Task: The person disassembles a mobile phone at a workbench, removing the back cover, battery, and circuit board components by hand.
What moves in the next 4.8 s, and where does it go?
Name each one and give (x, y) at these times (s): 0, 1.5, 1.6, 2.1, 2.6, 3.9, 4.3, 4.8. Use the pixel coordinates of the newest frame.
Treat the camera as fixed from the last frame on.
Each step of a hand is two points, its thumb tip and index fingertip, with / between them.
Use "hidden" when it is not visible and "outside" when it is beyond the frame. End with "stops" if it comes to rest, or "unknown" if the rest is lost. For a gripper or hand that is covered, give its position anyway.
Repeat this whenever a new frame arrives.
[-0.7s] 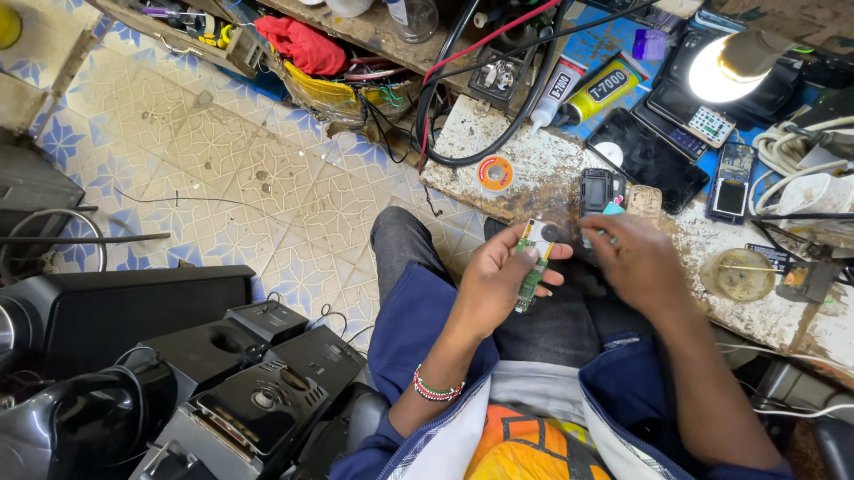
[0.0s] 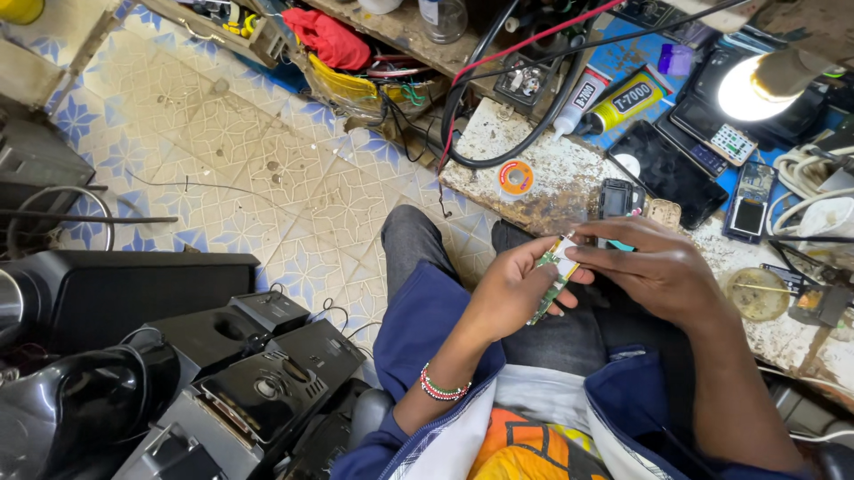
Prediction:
green phone circuit board with white screen backing and round speaker: (551, 277) (554, 280) (554, 280) (552, 282) (552, 284) (559, 253) (580, 255) (585, 260)
left hand: (558, 265)/(584, 245) (564, 255)/(582, 242) (563, 254)/(580, 243) (557, 253)/(574, 249) (568, 255)/(582, 247) (540, 230)/(552, 223) (551, 242)/(560, 246) (552, 247)/(557, 238)
right hand: (601, 262)/(573, 254) (583, 246)/(575, 229) (582, 244)/(575, 229) (577, 244)/(567, 228) (578, 243)/(566, 229) (565, 267)/(579, 245) (590, 262)/(599, 237) (597, 270)/(602, 242)

